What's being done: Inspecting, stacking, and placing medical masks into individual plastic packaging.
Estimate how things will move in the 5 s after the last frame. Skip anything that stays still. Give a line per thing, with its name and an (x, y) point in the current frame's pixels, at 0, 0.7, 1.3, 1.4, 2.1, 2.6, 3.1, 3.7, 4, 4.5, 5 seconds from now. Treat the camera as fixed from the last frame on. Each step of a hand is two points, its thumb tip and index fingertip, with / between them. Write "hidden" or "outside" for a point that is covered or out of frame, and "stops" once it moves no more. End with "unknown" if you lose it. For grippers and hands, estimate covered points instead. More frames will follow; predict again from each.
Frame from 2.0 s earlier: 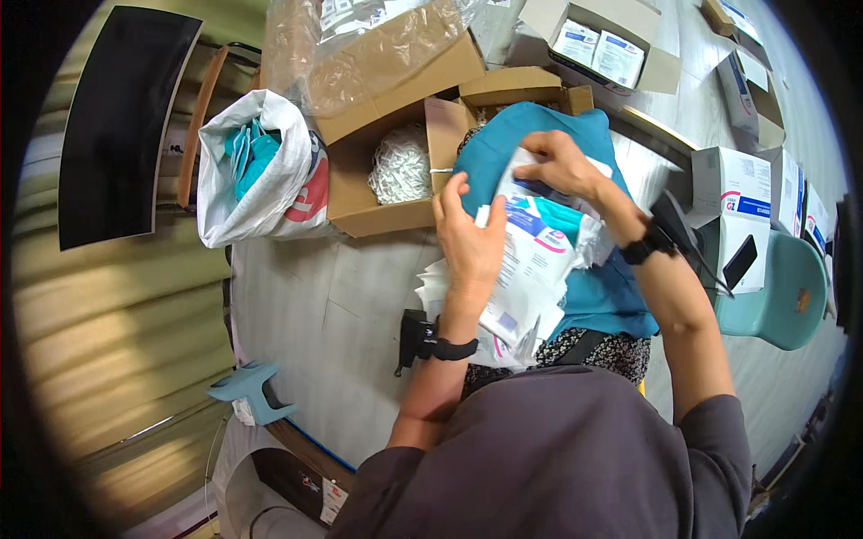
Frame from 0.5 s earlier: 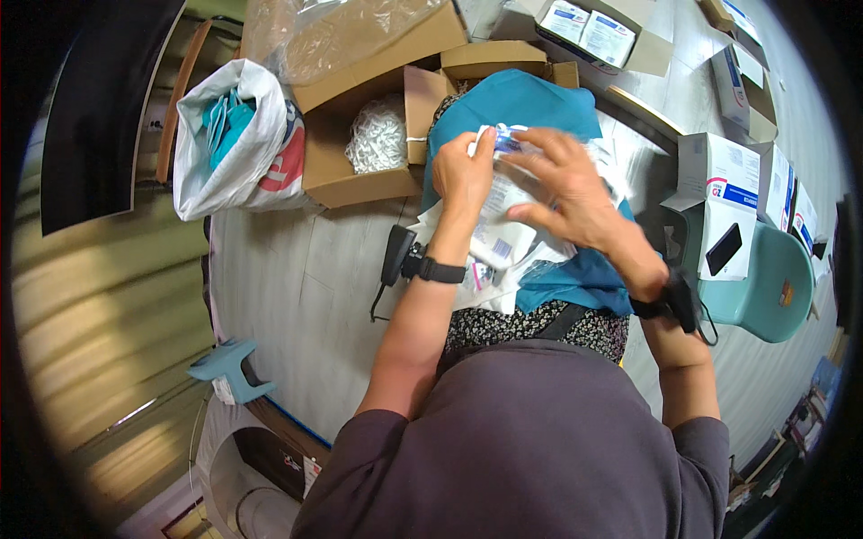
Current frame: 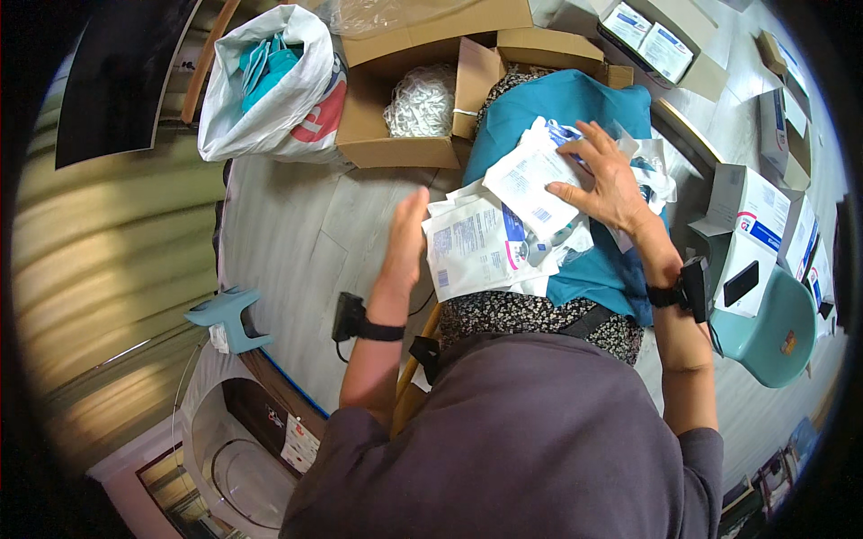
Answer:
stack of white mask pouches: (533, 186) (529, 198) (540, 201) (548, 200) (613, 165) (637, 171) (697, 197) (725, 194) (770, 218) (816, 252) (802, 271)
teal folded mask: hidden hidden hidden hidden (556, 183) (581, 176) (535, 200) (542, 201) stops
teal folded mask: hidden hidden hidden hidden hidden hidden hidden (690, 178) (693, 199) (612, 119) (571, 153)
left hand: (416, 192)/(429, 191) (496, 210)/(482, 190) (501, 188)/(508, 185) (482, 163)/(505, 186) (577, 133)/(594, 111) (544, 107)/(590, 113) (544, 103)/(594, 139) (607, 163)/(599, 134) (629, 210)/(629, 169) (573, 132)/(571, 120) (562, 140)/(556, 111)
right hand: (556, 188)/(569, 144) (567, 192)/(579, 148) (527, 272)/(523, 212) (564, 259)/(542, 208) (659, 200)/(682, 140) (693, 203)/(708, 199) (766, 240)/(776, 219) (784, 258)/(789, 242) (781, 268)/(793, 237) (810, 293)/(814, 278) (789, 331)/(797, 313)

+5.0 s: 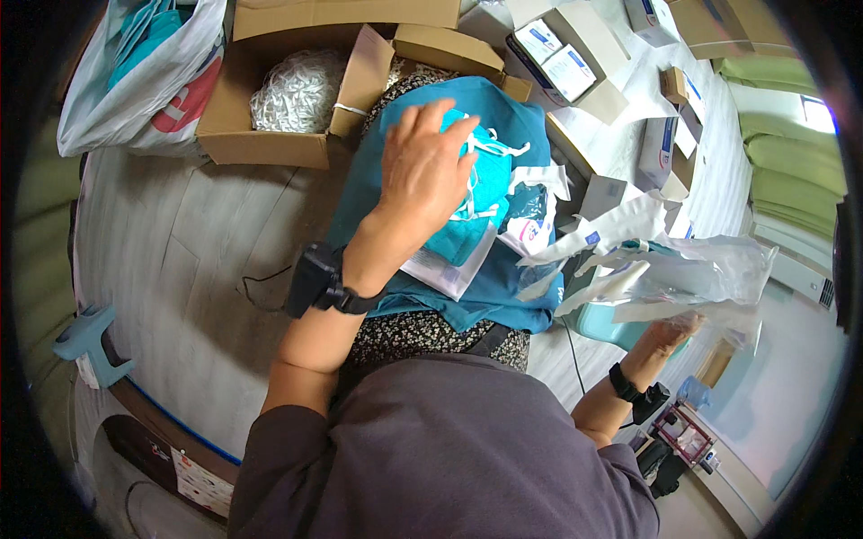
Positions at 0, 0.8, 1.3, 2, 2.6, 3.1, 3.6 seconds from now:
stack of white mask pouches: (688, 280) (686, 258) (689, 214) (533, 172) (519, 200) (555, 189) (553, 247)
white printed mask pouch: (448, 269) (448, 269) (448, 269) (448, 269) (448, 269) (513, 257) (502, 275)
teal folded mask: (483, 172) (498, 201) (498, 201) hidden hidden hidden hidden
teal folded mask: hidden (627, 163) (490, 147) (482, 141) stops
left hand: (476, 158)/(475, 126) (539, 161)/(539, 142) (461, 144)/(466, 105) (420, 231)/(471, 203) (472, 219)/(479, 181) (458, 257)/(472, 237) (432, 274)/(461, 227)
right hand: (677, 327)/(684, 313) (686, 285)/(692, 267) (699, 274)/(696, 264) (531, 231)/(530, 197) (572, 237)/(581, 211) (580, 236)/(578, 225) (605, 271)/(609, 254)

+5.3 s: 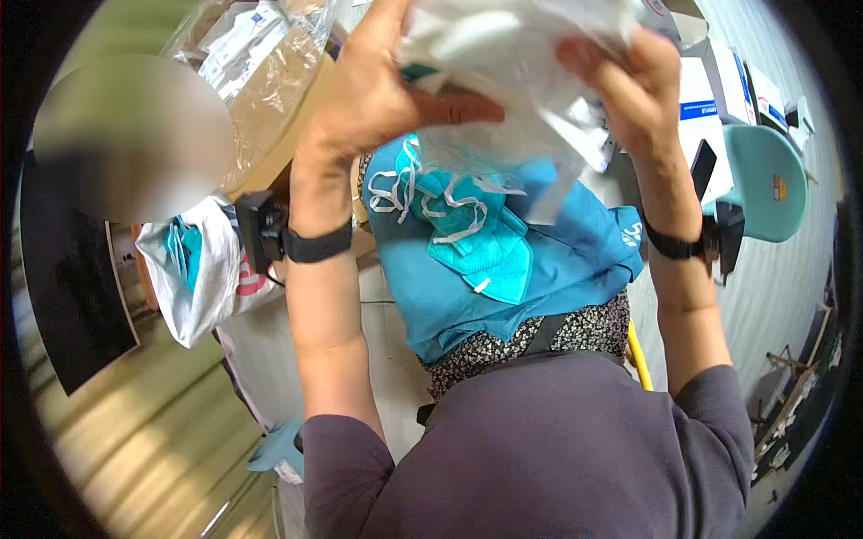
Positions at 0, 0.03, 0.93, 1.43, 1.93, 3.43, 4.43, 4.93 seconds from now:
stack of white mask pouches: (512, 74) (511, 70) (378, 161) (308, 296) (323, 305) (359, 125) (219, 37) (263, 66)
few loose white wrappers: hidden hidden (572, 123) (572, 123) (572, 124) (306, 42) hidden hidden
left hand: (476, 100)/(454, 16) (466, 92)/(463, 30) (395, 122)/(416, 117) (402, 246)/(412, 254) (408, 256)/(421, 266) (369, 91)/(388, 74) (212, 62)/(194, 44) (321, 118)/(329, 102)
right hand: (561, 56)/(538, 35) (547, 30)/(524, 12) (602, 92)/(598, 97) (554, 146)/(594, 118) (575, 139)/(583, 132) (461, 121)/(445, 81) (480, 211)/(449, 193) (469, 204)/(452, 193)

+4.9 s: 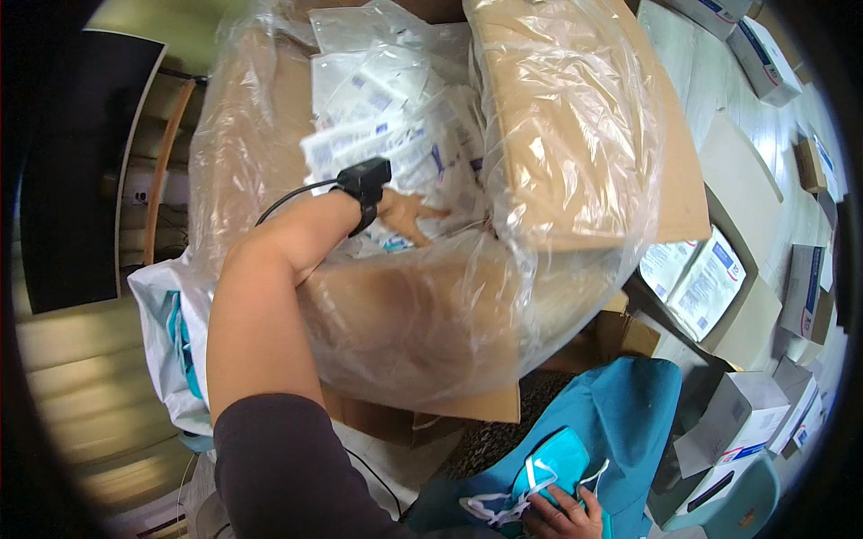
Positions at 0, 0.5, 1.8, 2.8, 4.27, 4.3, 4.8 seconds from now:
left hand: (423, 247)/(441, 215) (417, 233)/(437, 222) outside outside outside outside outside
right hand: (530, 529)/(525, 515) (528, 529)/(521, 512) outside unknown

